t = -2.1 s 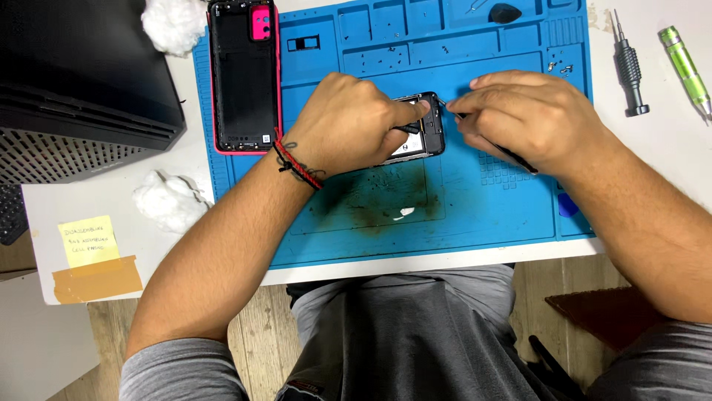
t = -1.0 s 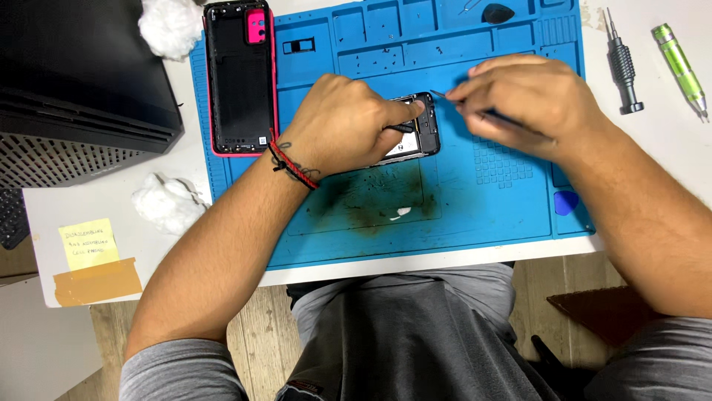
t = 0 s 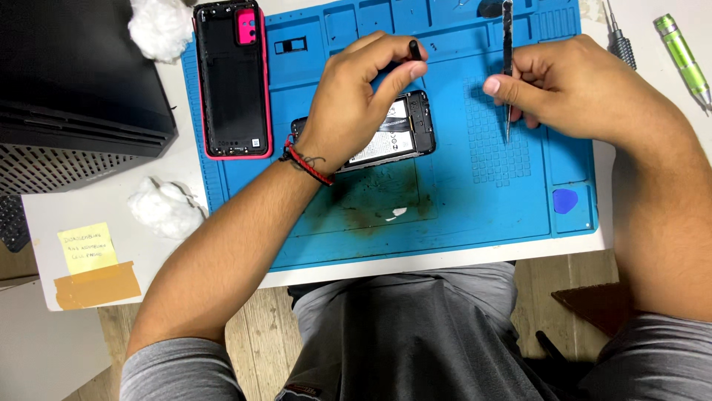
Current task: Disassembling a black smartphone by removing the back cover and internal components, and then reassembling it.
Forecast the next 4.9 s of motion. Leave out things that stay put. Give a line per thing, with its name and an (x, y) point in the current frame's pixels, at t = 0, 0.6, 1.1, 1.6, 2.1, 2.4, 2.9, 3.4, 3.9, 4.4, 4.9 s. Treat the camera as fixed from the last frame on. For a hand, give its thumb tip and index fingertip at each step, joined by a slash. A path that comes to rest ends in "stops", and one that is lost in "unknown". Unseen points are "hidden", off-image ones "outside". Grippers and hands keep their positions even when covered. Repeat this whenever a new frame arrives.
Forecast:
metal tweezers: (507, 69) (509, 71) (506, 75) (511, 58) (504, 55) (501, 56) stops
small black screwdriver: (415, 52) (418, 56) (426, 67) (424, 64) (386, 47) stops
left hand: (420, 66)/(425, 61) (422, 71)/(423, 68) (438, 83)/(413, 78) (452, 85)/(409, 78) (407, 52)/(380, 71) stops
right hand: (487, 88)/(510, 112) (488, 88)/(511, 112) (485, 92)/(513, 112) (480, 89)/(491, 93) (458, 83)/(461, 68) (453, 83)/(458, 70) stops

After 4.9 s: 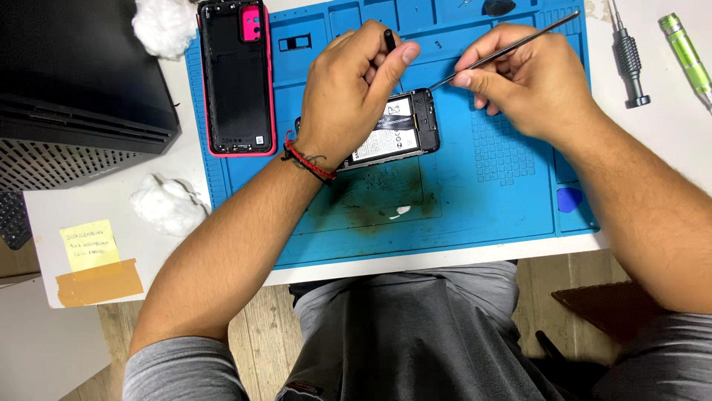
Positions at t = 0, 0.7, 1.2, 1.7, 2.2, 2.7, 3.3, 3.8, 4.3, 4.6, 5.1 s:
metal tweezers: (503, 51) (532, 32) (511, 109) (525, 149) (525, 149) (525, 149) (525, 149) (525, 149) (525, 149) (525, 149) (503, 107)
small black screwdriver: (390, 45) (397, 52) (419, 57) (424, 51) (426, 52) (426, 52) (433, 59) (430, 67) (427, 69) (432, 72) (394, 28)
left hand: (412, 49)/(386, 71) (418, 61)/(411, 68) (436, 68)/(425, 72) (435, 63)/(421, 73) (435, 62)/(416, 78) (435, 63)/(415, 77) (443, 80)/(439, 47) (445, 82)/(442, 21) (447, 80)/(442, 15) (440, 85)/(435, 15) (410, 41)/(412, 21)
right hand: (452, 77)/(460, 71) (501, 47)/(505, 47) (497, 126)/(550, 130) (436, 57)/(444, 32) (437, 54)/(440, 38) (436, 54)/(434, 32) (444, 43)/(436, 36) (437, 57)/(432, 47) (435, 59)/(426, 51) (434, 74)/(420, 52) (470, 109)/(522, 100)

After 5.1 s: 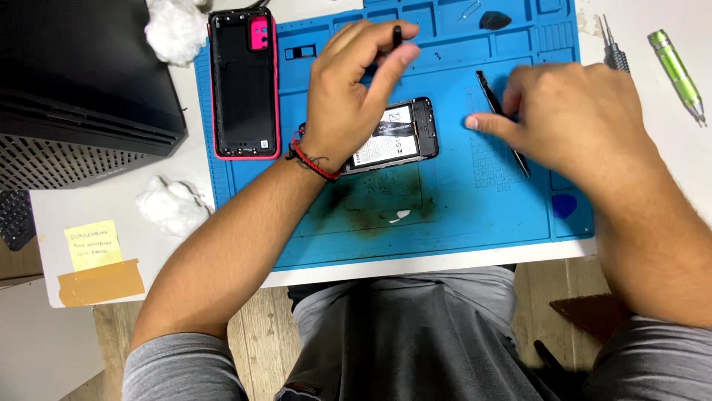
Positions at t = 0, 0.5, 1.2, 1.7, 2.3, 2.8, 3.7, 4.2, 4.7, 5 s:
metal tweezers: (500, 115) (527, 56) (495, 62) (499, 58) (497, 58) (497, 59) (496, 56) (494, 55) (493, 72) (564, 22)
small black screwdriver: (396, 39) (386, 76) (388, 86) (389, 87) (389, 88) (390, 89) (390, 89) (391, 90) (385, 78) (380, 55)
left hand: (411, 51)/(413, 33) (398, 84)/(373, 96) (396, 91)/(371, 102) (396, 90)/(369, 103) (396, 91)/(370, 104) (396, 91)/(370, 104) (395, 91)/(369, 106) (396, 93)/(370, 105) (383, 93)/(371, 95) (379, 61)/(389, 70)
right hand: (468, 117)/(518, 109) (510, 62)/(517, 61) (461, 86)/(462, 71) (466, 79)/(465, 71) (463, 78)/(465, 74) (464, 76)/(464, 71) (464, 75)/(463, 70) (461, 78)/(456, 76) (456, 84)/(457, 79) (542, 35)/(541, 38)

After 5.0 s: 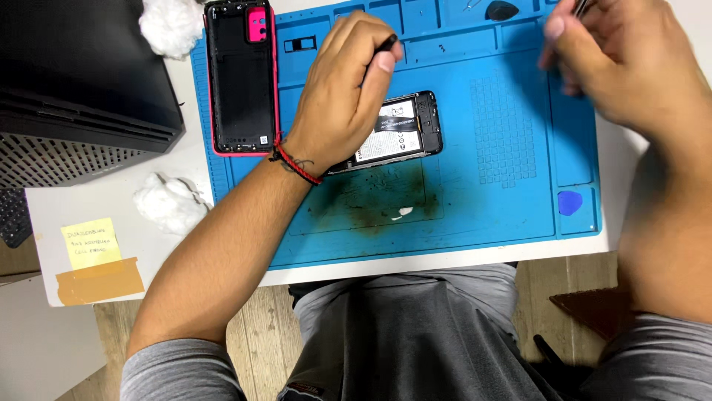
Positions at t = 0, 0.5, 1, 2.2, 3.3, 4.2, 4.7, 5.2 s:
metal tweezers: (577, 11) (568, 65) stops
small black screwdriver: (385, 46) (405, 50) (412, 70) (422, 73) hidden hidden (418, 78) (421, 74)
left hand: (384, 52)/(394, 62) (414, 65)/(421, 54) (424, 69)/(418, 70) (437, 88)/(411, 57) (431, 90)/(427, 24) (429, 92)/(423, 78) (419, 87)/(419, 14) (429, 92)/(423, 27)
right hand: (551, 25)/(550, 29) (552, 55)/(589, 26) (414, 52)/(420, 41) (427, 61)/(418, 61) (415, 71)/(408, 57) (408, 89)/(410, 74) (426, 68)/(418, 63) (420, 68)/(412, 57)

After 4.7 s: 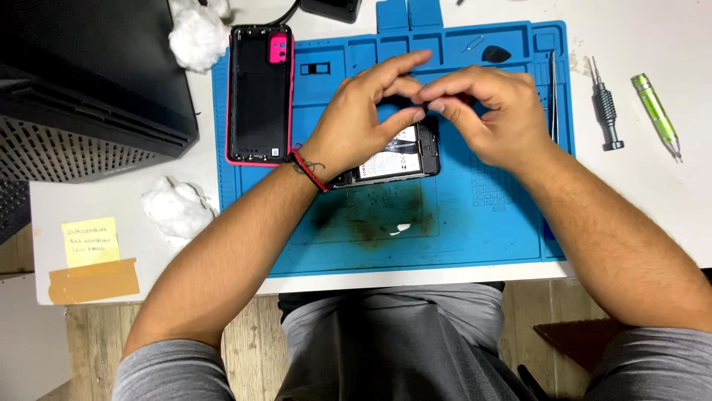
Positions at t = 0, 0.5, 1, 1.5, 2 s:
left hand: (425, 115)/(429, 53) (433, 120)/(433, 64) (432, 115)/(434, 61) (436, 114)/(433, 67) (437, 116)/(439, 84)

